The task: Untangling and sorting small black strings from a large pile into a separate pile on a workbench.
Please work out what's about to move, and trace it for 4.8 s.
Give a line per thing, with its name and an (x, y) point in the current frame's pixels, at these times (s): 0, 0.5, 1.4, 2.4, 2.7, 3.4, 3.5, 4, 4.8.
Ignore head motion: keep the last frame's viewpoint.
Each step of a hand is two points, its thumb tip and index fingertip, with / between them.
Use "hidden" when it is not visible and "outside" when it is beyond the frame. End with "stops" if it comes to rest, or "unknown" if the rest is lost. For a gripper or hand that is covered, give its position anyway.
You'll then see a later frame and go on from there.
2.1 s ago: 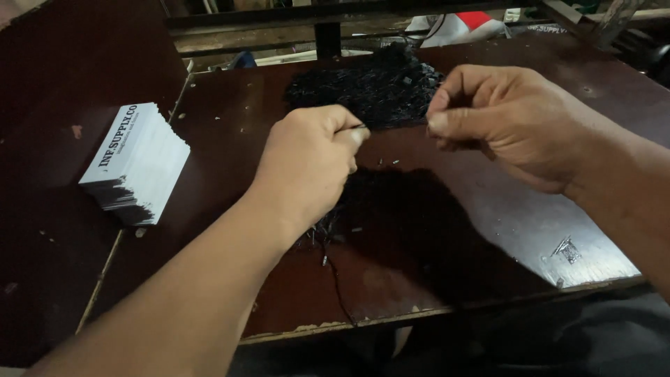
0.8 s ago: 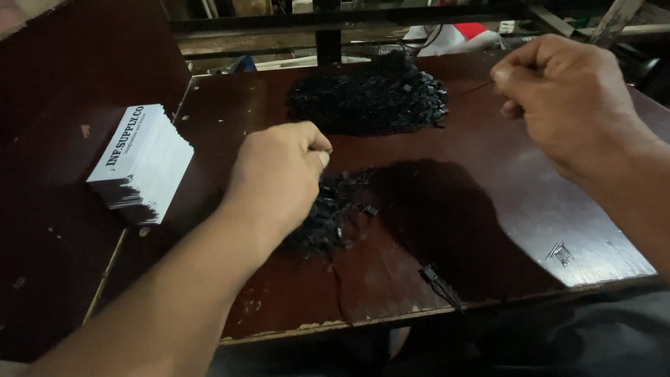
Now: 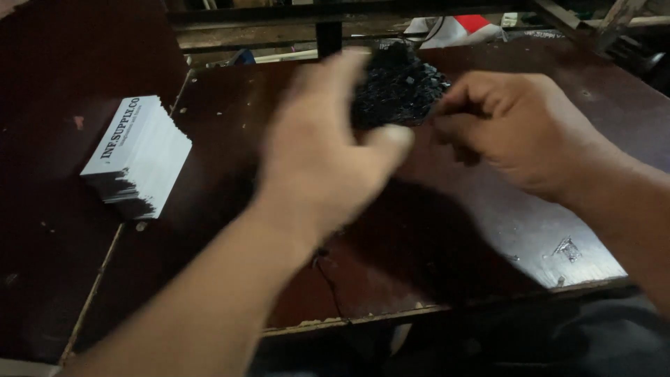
tangled clump of black strings: (329, 208) (329, 208) (329, 208) (336, 196) (333, 204) (334, 197) (335, 195) (340, 201) (345, 203)
black tag string: (421, 120) (394, 118) (373, 118) hidden hidden hidden hidden hidden hidden
left hand: (396, 128)/(361, 53) (305, 112)/(303, 130) (293, 121)/(293, 120) (323, 177)/(332, 153) (319, 157)/(308, 131) (325, 173)/(314, 169) (318, 178)/(317, 175) (341, 181)/(333, 158) (343, 163)/(335, 190)
right hand: (435, 129)/(433, 129) (477, 109)/(478, 112) (446, 106)/(460, 113) (360, 183)/(367, 182) (365, 167)/(356, 139) (380, 166)/(380, 167) (373, 166)/(366, 160) (368, 166)/(360, 164) (361, 161)/(361, 176)

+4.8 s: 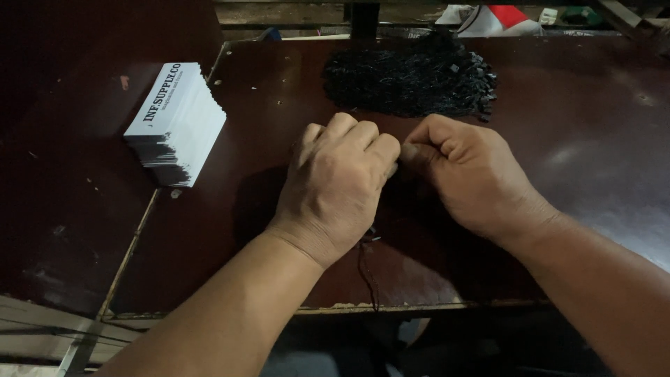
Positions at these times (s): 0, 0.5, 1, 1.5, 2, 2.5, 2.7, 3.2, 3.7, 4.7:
left hand: (388, 149)/(377, 176) (369, 162)/(371, 179) (368, 158)/(371, 178) (378, 150)/(368, 166) (368, 149)/(370, 166) (381, 157)/(382, 164) (376, 165)/(384, 167) (372, 159)/(374, 181) (375, 156)/(371, 171) (400, 144)/(409, 144)
right hand: (405, 149)/(403, 165) (397, 166)/(395, 156) (408, 166)/(395, 159) (416, 150)/(416, 163) (411, 157)/(398, 154) (418, 168)/(408, 156) (419, 159)/(410, 152) (400, 167)/(408, 161) (404, 153)/(401, 148) (427, 154)/(422, 144)

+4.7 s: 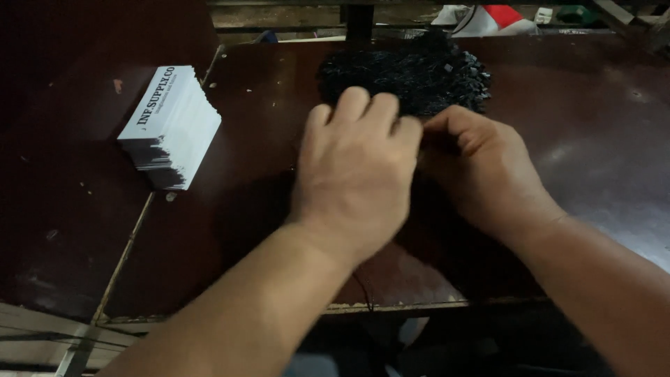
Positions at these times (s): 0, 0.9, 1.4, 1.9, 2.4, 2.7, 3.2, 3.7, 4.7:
tangled clump of black strings: hidden (302, 188) (306, 190) (309, 186) (343, 188) stops
black tag string: hidden (428, 134) (457, 131) (485, 126) (473, 108) (427, 107) (416, 116) (408, 120) (412, 120)
left hand: (391, 145)/(400, 145) (396, 143)/(407, 135) (421, 155)/(413, 169) (432, 152)/(430, 136) (429, 111)/(434, 126) (339, 96)/(342, 118) (323, 121)/(336, 123) (329, 117)/(332, 124) (327, 112)/(326, 121)
right hand: (420, 154)/(415, 145) (450, 125)/(451, 126) (485, 108)/(488, 111) (549, 103)/(554, 102) (512, 101)/(516, 98) (515, 110)/(519, 104) (503, 128)/(497, 124) (496, 128)/(480, 134) (504, 136)/(494, 130)

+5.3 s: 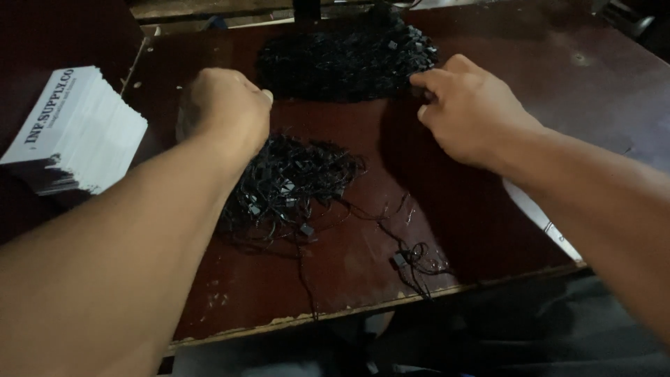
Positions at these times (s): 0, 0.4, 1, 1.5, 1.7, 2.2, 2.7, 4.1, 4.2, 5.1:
tangled clump of black strings: (287, 186) (287, 186) (310, 179) (306, 176) (301, 175) (309, 172) (323, 180) (312, 181) (312, 188) (320, 176)
left hand: (264, 96)/(268, 109) (249, 116)/(244, 121) (277, 147)/(269, 147) (259, 172)/(272, 153) (266, 156)/(280, 149) (286, 179)/(295, 152) (311, 192)/(318, 177) (285, 185)/(286, 178) (276, 182)/(292, 171) (286, 173)/(295, 171)
right hand: (426, 105)/(417, 75) (404, 124)/(386, 100) (339, 183)/(354, 181) (341, 186)/(332, 165) (325, 191)/(311, 173) (338, 174)/(349, 176) (341, 161)/(337, 162) (329, 189)/(321, 187) (323, 214)/(305, 186) (341, 144)/(347, 161)

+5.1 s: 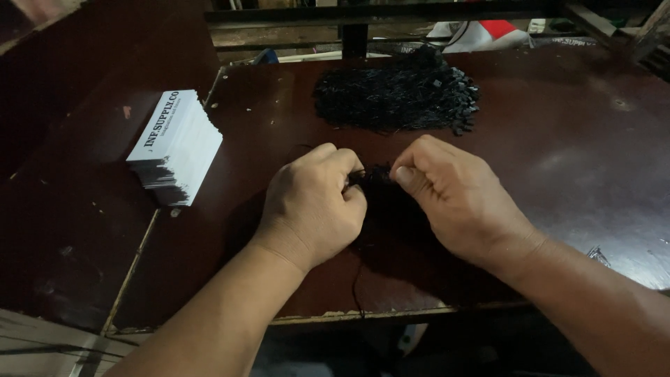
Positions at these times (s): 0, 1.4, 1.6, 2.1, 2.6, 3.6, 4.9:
tangled clump of black strings: (375, 194) (371, 185) (371, 188) (385, 193) (349, 205) stops
black tag string: hidden (386, 182) (382, 176) (390, 144) (421, 137) (444, 129) (416, 114)
left hand: (345, 188)/(353, 188) (370, 197)/(377, 141) (380, 197)/(388, 138) (381, 173)/(385, 171) (405, 161)/(408, 177) (360, 135)/(377, 162) (374, 88)/(381, 125)
right hand: (397, 168)/(400, 182) (392, 181)/(391, 187) (385, 180)/(388, 178) (398, 120)/(413, 135) (441, 117)/(436, 110) (528, 119)/(522, 122) (451, 128)/(447, 145)

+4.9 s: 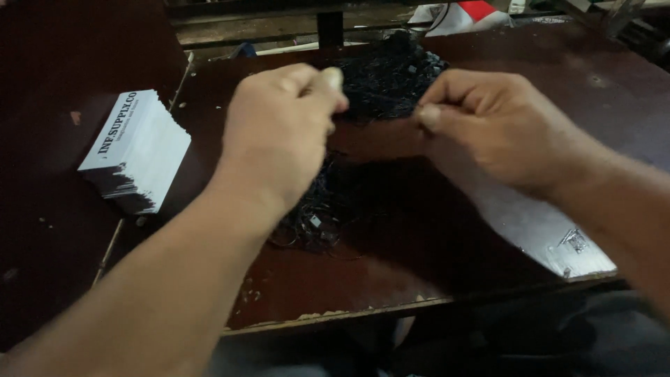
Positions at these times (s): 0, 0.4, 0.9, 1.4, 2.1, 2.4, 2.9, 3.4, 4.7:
tangled clump of black strings: (319, 204) (319, 204) (319, 204) (319, 204) (319, 204) (319, 204) (326, 194) stops
black tag string: (382, 99) (371, 111) (364, 101) (363, 118) (370, 99) hidden hidden hidden hidden
left hand: (335, 75)/(345, 113) (277, 88)/(295, 114) (334, 72)/(357, 92) (277, 92)/(289, 113) (300, 97)/(291, 115) (263, 115)/(264, 113) (320, 166)/(312, 158) (323, 158)/(318, 152) (313, 164)/(309, 167)
right hand: (420, 113)/(417, 131) (464, 120)/(458, 134) (377, 127)/(384, 144) (461, 139)/(449, 143) (440, 95)/(440, 89) (435, 123)/(432, 116) (382, 167)/(384, 173) (372, 166)/(371, 158) (360, 166)/(364, 164)

